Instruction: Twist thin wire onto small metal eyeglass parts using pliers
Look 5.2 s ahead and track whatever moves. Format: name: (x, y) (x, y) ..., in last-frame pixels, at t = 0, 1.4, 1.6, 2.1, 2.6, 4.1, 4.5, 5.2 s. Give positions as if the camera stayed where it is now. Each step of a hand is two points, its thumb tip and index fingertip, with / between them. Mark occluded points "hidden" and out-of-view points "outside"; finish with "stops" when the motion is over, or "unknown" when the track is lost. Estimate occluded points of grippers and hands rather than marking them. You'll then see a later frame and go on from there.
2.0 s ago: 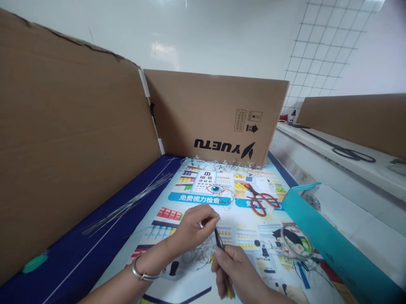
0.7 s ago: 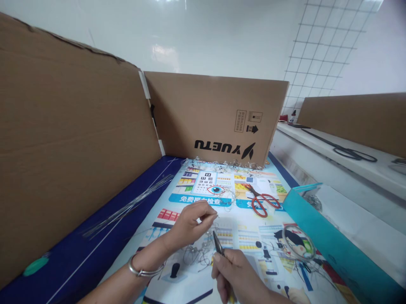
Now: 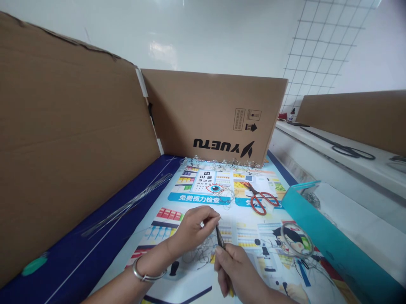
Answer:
yellow-handled needle-nose pliers: (221, 242) (223, 241) (228, 240) (234, 250) stops
short thin wire piece: (218, 221) (218, 219) (222, 222) (227, 230) (231, 231) (232, 231) (230, 228) (226, 230)
left hand: (216, 219)/(217, 222) (217, 211)/(215, 212) (220, 217)/(216, 217) (226, 225)/(221, 228) (228, 231)/(225, 231) (227, 236)/(229, 237) (226, 235)/(231, 228) (222, 234)/(225, 240)
right hand: (216, 246)/(216, 266) (220, 247)/(217, 263) (223, 244)/(223, 258) (231, 255)/(234, 266) (234, 250)/(237, 263) (236, 251)/(237, 262) (235, 250)/(237, 263) (236, 254)/(237, 264)

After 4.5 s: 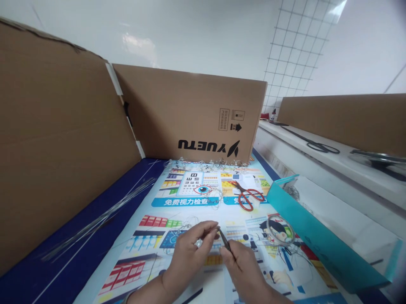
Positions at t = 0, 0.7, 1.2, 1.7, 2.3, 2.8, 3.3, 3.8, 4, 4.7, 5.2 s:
yellow-handled needle-nose pliers: (226, 244) (224, 245) (227, 246) (227, 246) (222, 246) (231, 228) (230, 228) (231, 222) (230, 224) (226, 231) (225, 226)
left hand: (214, 234)/(218, 226) (210, 234)/(213, 239) (211, 233)/(214, 237) (209, 233)/(214, 235) (213, 225)/(218, 224) (216, 229)/(216, 235) (218, 230)/(215, 237) (212, 227)/(213, 234) (212, 229)/(212, 235) (216, 233)/(216, 239) (212, 223)/(211, 229)
right hand: (223, 248)/(226, 259) (225, 251)/(226, 260) (224, 252)/(228, 263) (224, 254)/(229, 265) (218, 256)/(216, 265) (221, 235)/(222, 239) (222, 232)/(223, 238) (222, 227)/(221, 235) (221, 231)/(221, 236) (221, 237)/(224, 243) (219, 233)/(219, 239)

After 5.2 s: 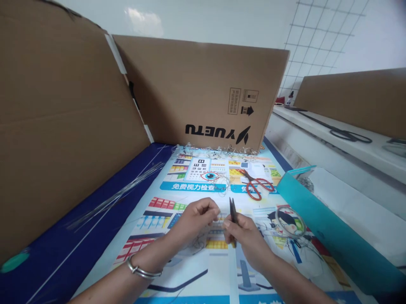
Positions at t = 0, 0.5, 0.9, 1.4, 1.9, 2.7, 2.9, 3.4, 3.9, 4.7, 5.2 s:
yellow-handled needle-nose pliers: (233, 215) (231, 208) (212, 198) (223, 202) (217, 207) (218, 204) (214, 204) (204, 210) (202, 211) stops
short thin wire piece: (221, 217) (218, 211) (202, 205) hidden hidden hidden hidden hidden hidden hidden hidden
left hand: (219, 211)/(218, 217) (213, 205)/(214, 210) (201, 201)/(204, 205) (183, 195)/(186, 197) (189, 208)/(190, 210) (195, 211)/(198, 214) (196, 211)/(197, 214) (192, 211)/(196, 213) (191, 212)/(195, 216) (192, 208)/(190, 214) (189, 210)/(190, 214)
right hand: (226, 222)/(226, 228) (223, 216)/(223, 219) (205, 207)/(208, 207) (215, 206)/(218, 209) (212, 212)/(213, 214) (214, 207)/(215, 210) (211, 208)/(211, 208) (204, 213)/(203, 212) (206, 213)/(202, 214) (204, 215)/(200, 218) (204, 214)/(200, 214)

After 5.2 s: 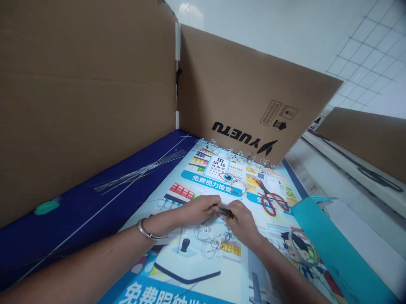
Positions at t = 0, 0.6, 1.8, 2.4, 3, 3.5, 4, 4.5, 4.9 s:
yellow-handled needle-nose pliers: (226, 213) (226, 213) (225, 229) stops
looped wire assembly with small metal parts: (214, 236) (217, 237) (215, 245) stops
left hand: (216, 207)/(216, 212) (221, 213)/(224, 216) (215, 215)/(215, 220) (215, 217)/(214, 221) (216, 217)/(214, 223) (217, 217)/(218, 223) (216, 218)/(217, 223) (213, 217)/(214, 220) (212, 218)/(214, 222)
right hand: (228, 216)/(226, 215) (229, 217)/(226, 218) (228, 235)/(234, 235) (228, 236)/(234, 234) (228, 235)/(235, 234) (230, 234)/(236, 234) stops

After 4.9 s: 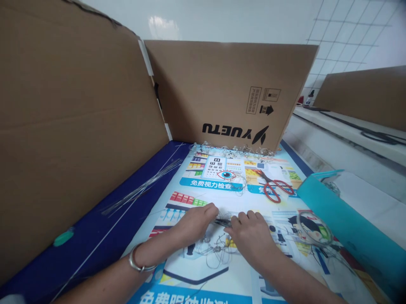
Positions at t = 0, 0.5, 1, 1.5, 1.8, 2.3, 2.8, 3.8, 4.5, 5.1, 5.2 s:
yellow-handled needle-nose pliers: (225, 223) (226, 222) (226, 221) (226, 221) (226, 221) (226, 223) (231, 229) (228, 224) stops
looped wire assembly with small metal parts: (214, 241) (216, 242) (216, 242) (216, 242) (216, 242) (216, 243) (216, 242) (217, 244) (213, 249) stops
left hand: (210, 217)/(213, 221) (212, 215)/(214, 218) (213, 216)/(216, 221) (213, 217)/(216, 222) (213, 217)/(216, 221) (214, 217)/(216, 222) (213, 216)/(216, 219) (216, 220)/(217, 223) (212, 224)/(218, 226) stops

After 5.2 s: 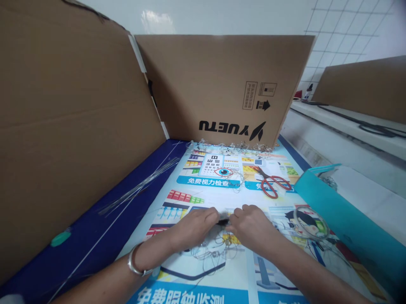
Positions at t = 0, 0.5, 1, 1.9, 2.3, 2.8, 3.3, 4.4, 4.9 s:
yellow-handled needle-nose pliers: (225, 222) (229, 219) (227, 222) (236, 224) (233, 233) (229, 231) (228, 229) (230, 230) (230, 232)
looped wire assembly with small metal parts: (211, 247) (211, 243) (211, 242) (213, 242) (216, 253) (218, 255) (217, 254) (216, 256) (215, 258)
right hand: (228, 227)/(236, 227) (232, 224)/(239, 223) (230, 227)/(238, 225) (240, 226)/(249, 228) (237, 236)/(245, 239) (236, 234)/(243, 235) (245, 230)/(243, 235) (235, 235)/(242, 234) (234, 237)/(241, 238)

